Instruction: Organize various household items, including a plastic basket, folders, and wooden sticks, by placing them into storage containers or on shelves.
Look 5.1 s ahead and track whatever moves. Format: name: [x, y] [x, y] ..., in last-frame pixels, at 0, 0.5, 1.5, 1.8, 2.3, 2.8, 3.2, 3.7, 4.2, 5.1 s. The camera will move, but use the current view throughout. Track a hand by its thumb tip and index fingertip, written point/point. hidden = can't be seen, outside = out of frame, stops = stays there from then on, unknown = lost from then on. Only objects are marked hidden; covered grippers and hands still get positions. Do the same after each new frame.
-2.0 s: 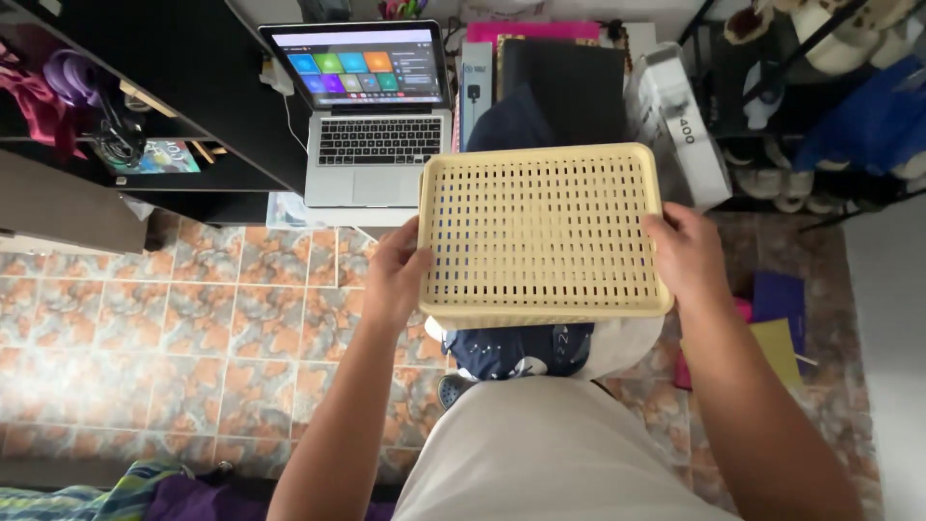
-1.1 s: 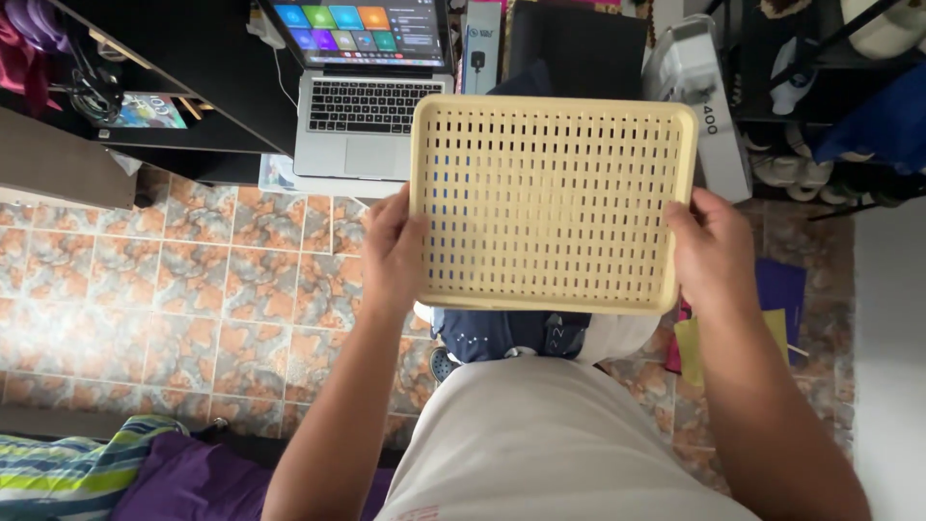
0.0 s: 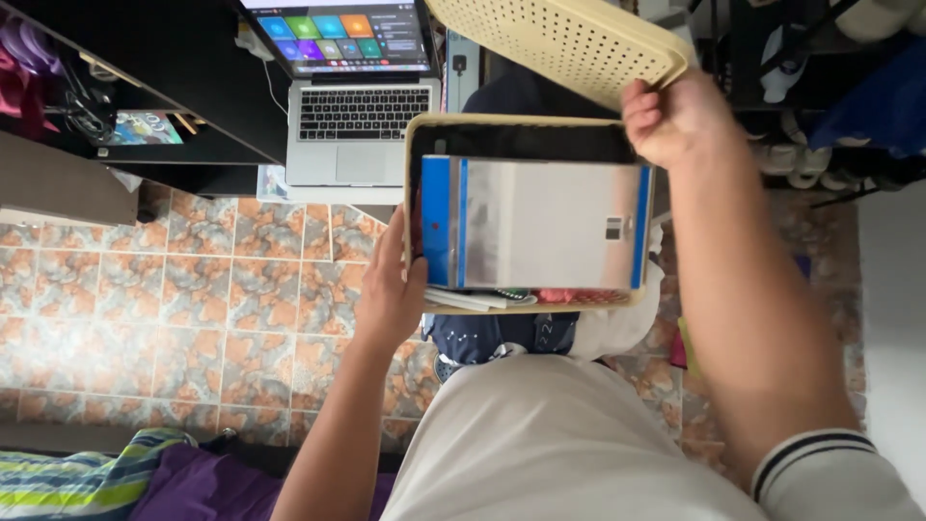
beige perforated basket lid: [557, 36] [583, 6] [533, 57] stops
clear plastic sleeve pack with blue edges: [532, 224] [532, 224] [532, 224] [532, 224] [532, 224] [510, 230] [512, 239] [640, 80] [795, 133] [527, 227]
left hand: [418, 264]/[399, 207] [411, 256]/[396, 215] [411, 261]/[401, 220] [407, 253]/[399, 217] [393, 246]/[393, 224] [467, 277]/[423, 226] [478, 305]/[433, 228] [463, 291]/[390, 227] [477, 248]/[490, 216] [471, 269]/[456, 236]
right hand: [657, 62]/[632, 71] [689, 6]/[630, 30] [617, 84]/[629, 65] [620, 237]/[637, 204] [616, 240]/[626, 204] [575, 242]/[642, 176] [567, 246]/[606, 181] [703, 174]/[704, 173] [783, 217]/[772, 200] [576, 228]/[598, 181]

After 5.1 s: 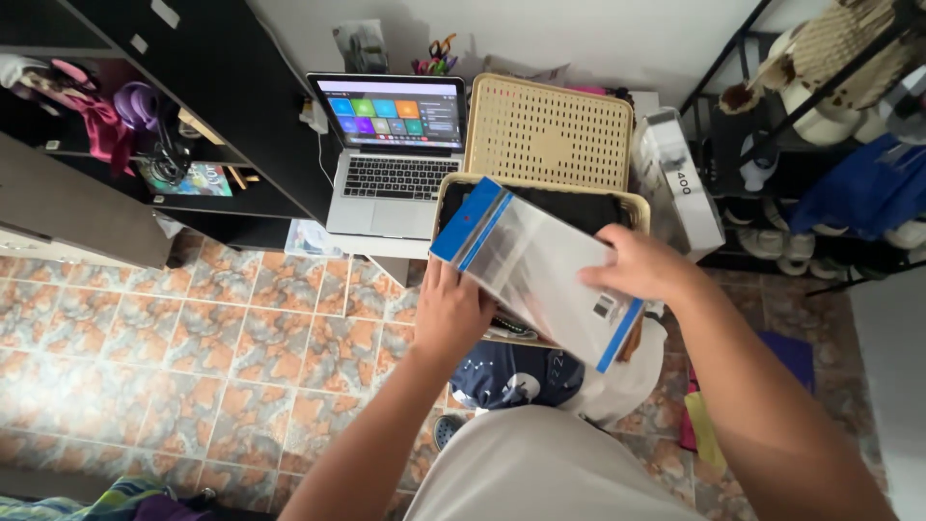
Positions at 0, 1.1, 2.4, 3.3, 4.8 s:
clear plastic sleeve pack with blue edges: [538, 272] [542, 159] [559, 153] stops
black fabric bag: [567, 211] [567, 211] [540, 244] [543, 257] [540, 236]
left hand: [490, 301]/[479, 270] [542, 293]/[532, 245] [487, 302]/[466, 251] [492, 272]/[523, 239] [514, 249]/[533, 204]
right hand: [582, 271]/[601, 235] [557, 176]/[557, 129] [579, 257]/[626, 205] [601, 337]/[582, 296] [559, 263]/[569, 209]

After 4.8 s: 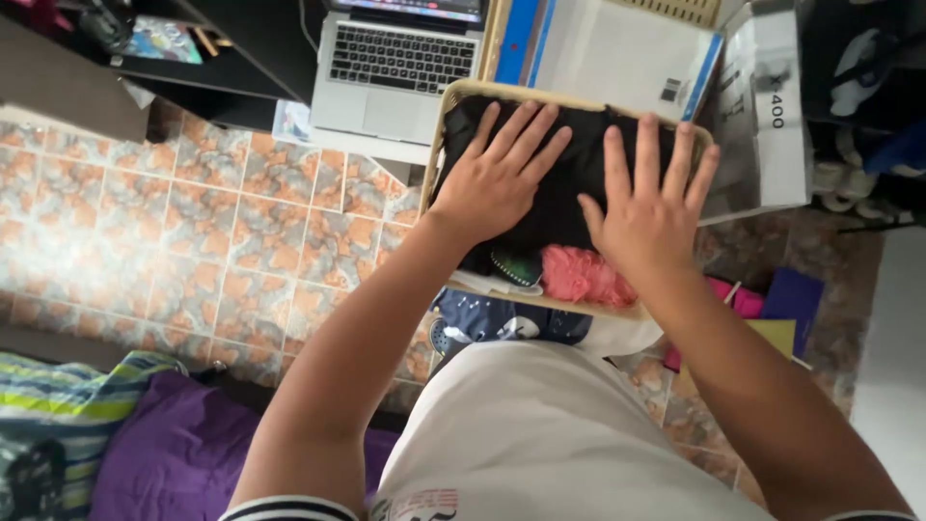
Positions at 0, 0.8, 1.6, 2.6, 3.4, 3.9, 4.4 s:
black fabric bag: [572, 181] [419, 150] stops
thin translucent plastic stick: hidden hidden hidden hidden [237, 329] [308, 247] [290, 197]
left hand: [533, 178]/[566, 124] [364, 319]/[350, 297] [323, 369]/[318, 359] [224, 319]/[221, 312] [234, 355]/[241, 356] [309, 283]/[311, 291] [291, 241]/[296, 232]
right hand: [585, 200]/[612, 133] [493, 311]/[477, 261] [399, 347]/[391, 326] [282, 277]/[277, 265] [203, 338]/[190, 318] [393, 223]/[380, 209] [378, 212]/[369, 198]

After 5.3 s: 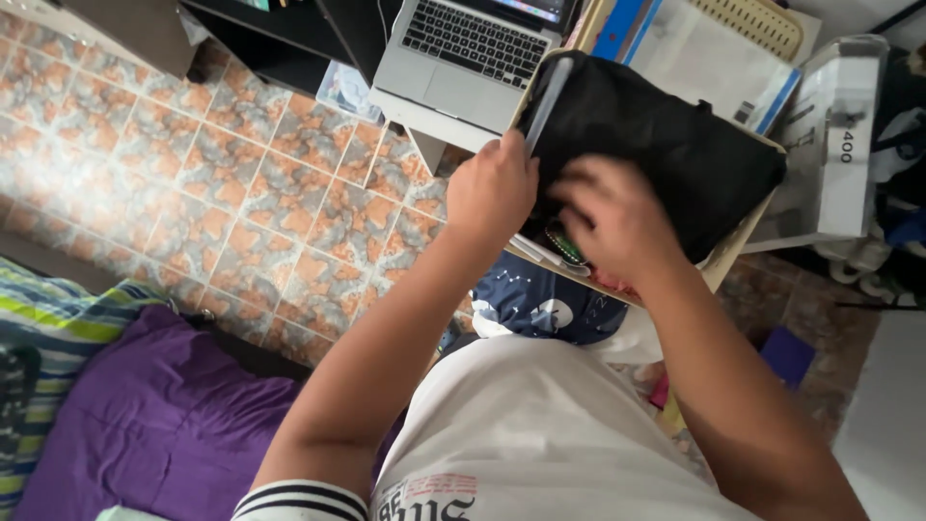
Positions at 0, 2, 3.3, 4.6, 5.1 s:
beige perforated basket lid: [702, 51] [702, 51] [702, 51] [702, 51] [658, 69]
clear plastic sleeve pack with blue edges: [692, 61] hidden [640, 181] [647, 153] [647, 153]
maroon item in clear wrap: hidden [676, 57] [674, 71] [632, 200] [641, 202]
thin translucent plastic stick: [547, 106] [522, 129] hidden hidden hidden
left hand: [537, 162]/[516, 159] [531, 255]/[527, 248] [583, 252]/[598, 184] [594, 237]/[599, 158] [645, 270]/[675, 181]

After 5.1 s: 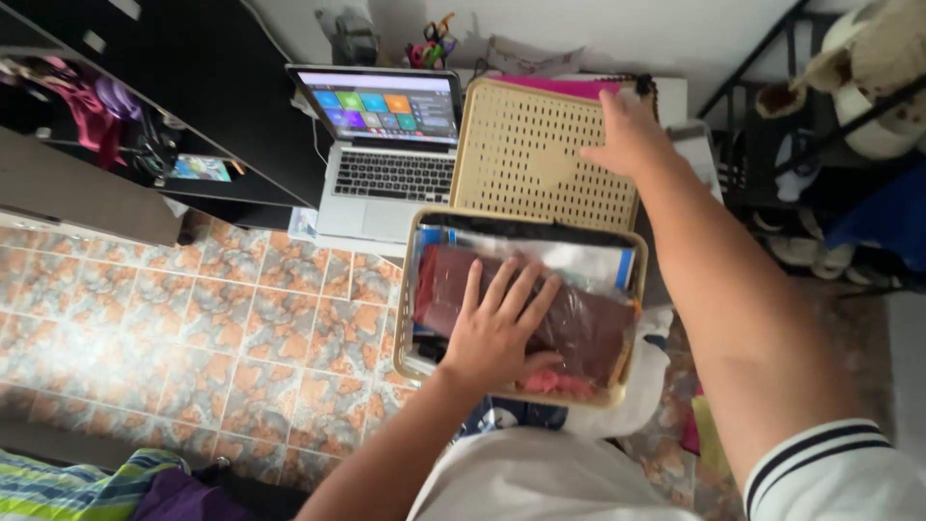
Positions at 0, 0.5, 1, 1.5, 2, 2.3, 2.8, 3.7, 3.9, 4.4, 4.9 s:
beige plastic basket: [521, 307] [521, 307] [521, 307] [521, 307] [530, 303] [529, 300] [532, 299] [333, 380] [283, 430] [104, 437] outside
beige perforated basket lid: [550, 159] [548, 153] [546, 302] [514, 318] [530, 300] [530, 297] [532, 296] [368, 424] [301, 426] [128, 425] [18, 255]
left hand: [560, 364]/[555, 281] [562, 357]/[548, 274] [477, 314]/[485, 289] [412, 275]/[391, 234] [428, 248]/[418, 255] [428, 252]/[412, 269] [434, 295]/[445, 258] [244, 514]/[237, 439] [174, 510]/[209, 447] outside/[11, 479] outside
right hand: [582, 153]/[607, 90] [584, 89]/[593, 76] [575, 407]/[587, 394] [600, 352]/[626, 323] [636, 295]/[629, 290] [636, 296]/[639, 299] [637, 311]/[602, 296] [495, 386]/[459, 322] [375, 374]/[349, 331] [162, 347]/[165, 349] [58, 192]/[63, 189]

